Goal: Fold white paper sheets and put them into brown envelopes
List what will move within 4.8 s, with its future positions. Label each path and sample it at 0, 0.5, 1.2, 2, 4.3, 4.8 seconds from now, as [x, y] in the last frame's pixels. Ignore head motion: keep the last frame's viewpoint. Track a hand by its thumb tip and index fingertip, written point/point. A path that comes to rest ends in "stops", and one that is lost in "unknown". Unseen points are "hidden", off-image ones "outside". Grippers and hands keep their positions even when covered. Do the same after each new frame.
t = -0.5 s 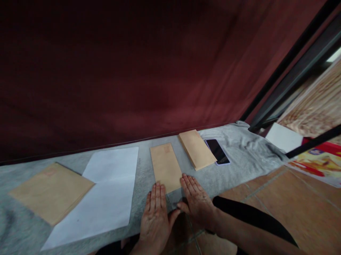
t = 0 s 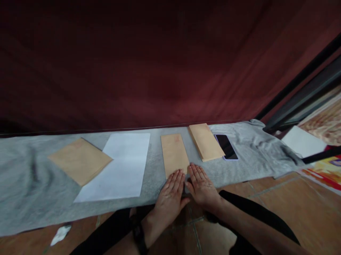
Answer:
left hand: [187, 196]/[185, 177] [183, 196]/[184, 176] [180, 194]/[178, 175] [161, 182]/[171, 175] [169, 168]/[167, 169] [177, 151]/[176, 140]
right hand: [187, 184]/[188, 167] [181, 194]/[180, 175] [182, 193]/[183, 174] [186, 178]/[184, 174] [179, 185]/[176, 169] [177, 187]/[176, 169]

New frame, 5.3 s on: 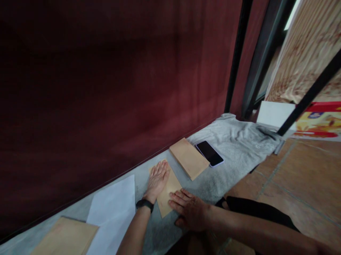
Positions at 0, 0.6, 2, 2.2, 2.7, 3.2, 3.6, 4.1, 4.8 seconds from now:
left hand: [167, 173]/[167, 163] [173, 186]/[174, 174] [167, 194]/[166, 181] [163, 181]/[159, 172] [169, 173]/[168, 163] [175, 186]/[174, 173] [179, 205]/[178, 188] [190, 231]/[183, 203] [194, 238]/[184, 205]
right hand: [175, 226]/[169, 204] [182, 228]/[168, 206] [186, 204]/[178, 206] [185, 204]/[178, 205] unknown

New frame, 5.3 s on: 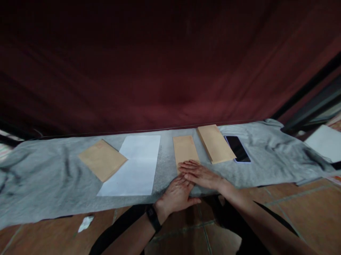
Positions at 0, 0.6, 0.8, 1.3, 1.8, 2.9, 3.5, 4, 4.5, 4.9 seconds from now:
left hand: [201, 203]/[198, 182] [201, 205]/[200, 177] [201, 204]/[200, 177] [202, 200]/[200, 177] [200, 197]/[198, 180] [184, 186]/[191, 183] [188, 177]/[190, 166] [195, 151]/[192, 143] [195, 153]/[194, 145] [193, 170]/[196, 159]
right hand: [185, 177]/[178, 170] [179, 156]/[176, 150] [179, 151]/[177, 145] [183, 151]/[188, 142] [182, 163]/[182, 153] [189, 195]/[187, 175] [191, 196]/[188, 177] [192, 195]/[189, 176] stops

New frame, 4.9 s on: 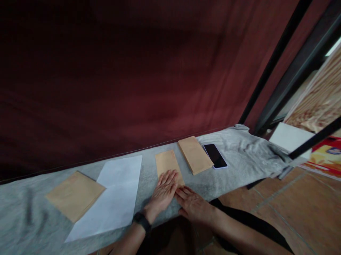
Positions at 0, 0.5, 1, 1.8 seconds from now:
left hand: [176, 186]/[178, 174] [179, 210]/[175, 187] [179, 212]/[173, 188] [182, 215]/[173, 189]
right hand: [178, 213]/[172, 194] [184, 205]/[177, 192] [176, 211]/[173, 192] [179, 211]/[180, 189]

